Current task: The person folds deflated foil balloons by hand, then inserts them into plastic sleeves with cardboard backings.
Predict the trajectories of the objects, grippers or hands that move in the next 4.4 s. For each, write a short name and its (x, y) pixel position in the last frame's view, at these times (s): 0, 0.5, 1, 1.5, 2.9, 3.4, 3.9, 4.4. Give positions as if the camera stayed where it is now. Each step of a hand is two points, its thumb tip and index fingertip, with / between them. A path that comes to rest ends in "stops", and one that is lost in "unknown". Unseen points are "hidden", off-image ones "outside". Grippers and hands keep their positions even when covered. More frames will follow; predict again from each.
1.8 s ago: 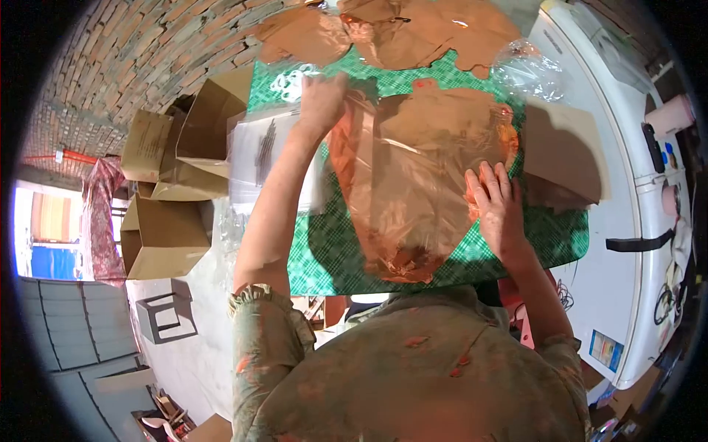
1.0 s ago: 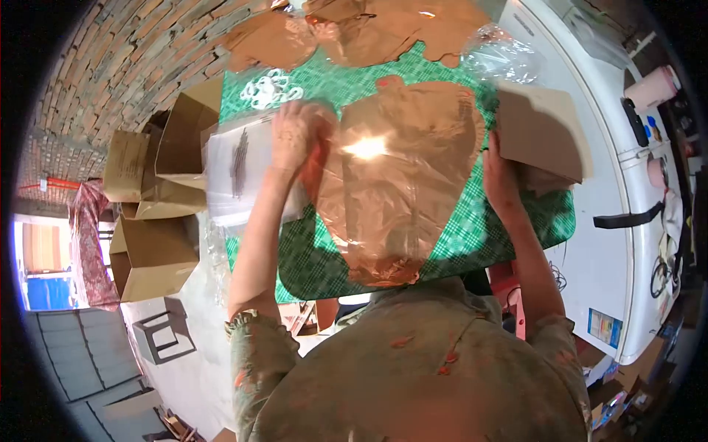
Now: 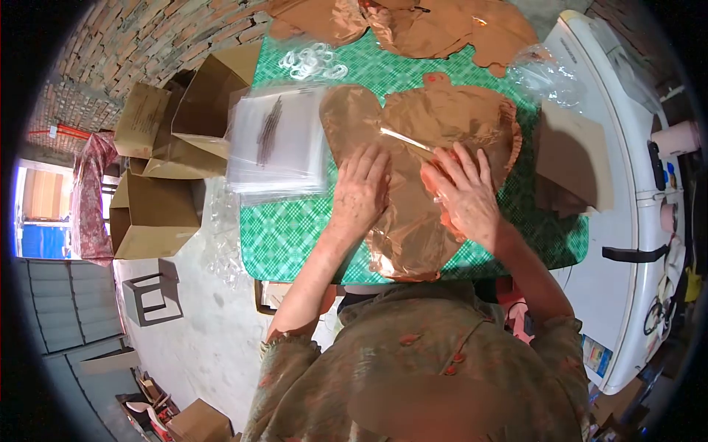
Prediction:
left hand: (384, 175)/(386, 153) (390, 175)/(387, 151) (384, 175)/(384, 152) (382, 174)/(384, 155) (379, 274)/(371, 255) (377, 268)/(369, 256) stops
right hand: (444, 196)/(431, 166) (447, 203)/(439, 172) (438, 211)/(429, 179) (430, 232)/(415, 207) (435, 260)/(424, 237) (434, 258)/(424, 236) (425, 246)/(414, 216) (425, 239)/(414, 210)

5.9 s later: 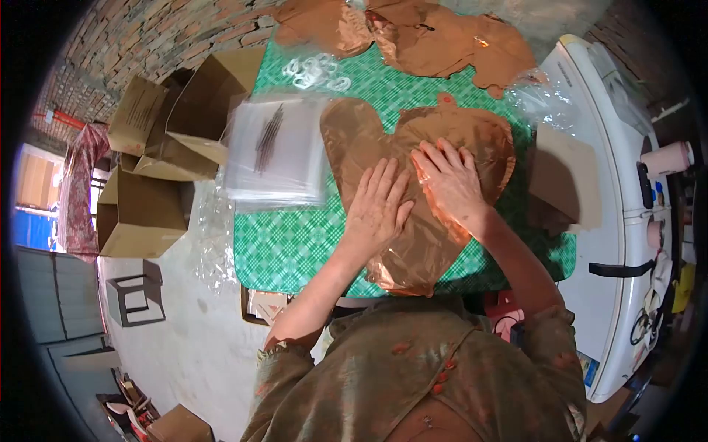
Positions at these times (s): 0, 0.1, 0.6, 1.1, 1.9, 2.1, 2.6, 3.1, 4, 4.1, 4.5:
copper lobed foil balloon: (500, 53) (500, 53) (500, 53) (504, 50) (499, 49) (501, 51) (495, 47) (481, 46) (482, 48) (481, 45) (496, 37)
left hand: (410, 203)/(406, 170) (411, 203)/(407, 169) (402, 198)/(400, 171) (397, 196)/(398, 179) (401, 198)/(406, 177) (399, 199)/(404, 179) (398, 197)/(405, 178) (396, 192)/(398, 174) (473, 36)/(466, 27) (461, 35)/(463, 38) (460, 59)/(460, 66)
right hand: (426, 179)/(419, 153) (431, 172)/(424, 147) (501, 75)/(501, 71) (487, 80)/(485, 81) (488, 45)/(497, 48) (492, 43)/(504, 47) (462, 48)/(462, 38) (479, 4)/(478, 8) (498, 12)/(501, 26) (508, 4)/(507, 16) outside

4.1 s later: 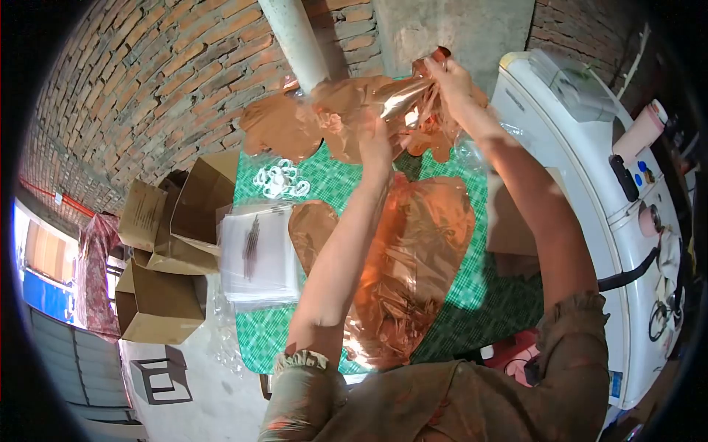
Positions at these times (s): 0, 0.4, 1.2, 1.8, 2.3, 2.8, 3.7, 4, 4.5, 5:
copper lobed foil balloon: (420, 108) (435, 92) (444, 94) (403, 239) (383, 344) (381, 353) (361, 371) (373, 348) (388, 308) (385, 304)
left hand: (386, 116)/(391, 115) (399, 134)/(403, 140) (393, 109)/(391, 109) (346, 226)/(358, 215) (355, 342)/(359, 306) (353, 359)/(350, 330) (324, 366)/(329, 374) (350, 366)/(355, 366) (358, 367)/(366, 372) (366, 365)/(379, 381)
right hand: (424, 60)/(430, 72) (437, 20)/(439, 26) (435, 28)/(436, 41) (380, 316)/(369, 281) (435, 284)/(431, 281) (420, 316)/(405, 279) (420, 310)/(417, 296) (414, 255)/(410, 249) (394, 177)/(396, 174) (381, 193)/(386, 190)

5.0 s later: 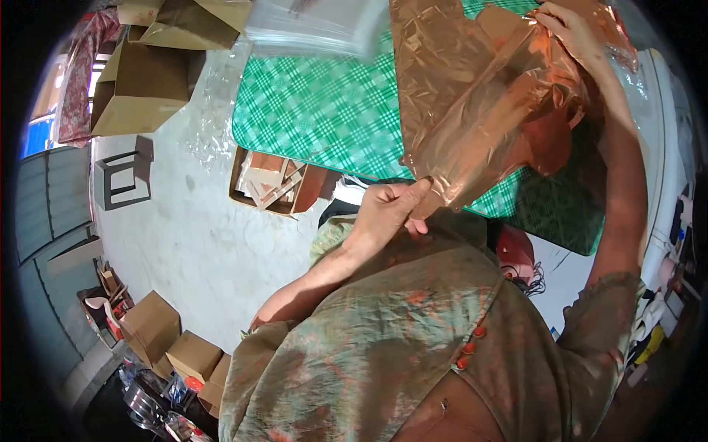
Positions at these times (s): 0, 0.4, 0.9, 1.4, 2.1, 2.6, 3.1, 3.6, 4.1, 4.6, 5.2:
copper lobed foil balloon: (503, 116) (508, 116) (516, 124) (517, 124) (520, 123) (520, 117) (520, 116) (517, 115) (529, 103) (555, 125) (492, 108)
left hand: (426, 183)/(427, 212) (447, 206)/(438, 224) (398, 171)/(398, 148) (408, 174)/(408, 150) (403, 171)/(405, 155) (400, 173)/(403, 152) (405, 173)/(408, 152) (400, 170)/(404, 154) (436, 159)/(418, 105) (457, 197)/(453, 195) (411, 175)/(414, 210)
right hand: (540, 16)/(540, 18) (544, 21)/(545, 23) (550, 27)/(550, 27) (548, 27)/(549, 28) (549, 26)/(550, 27) (549, 21)/(549, 25) (547, 16)/(547, 23) (550, 17)/(548, 18) outside/(565, 5) unknown

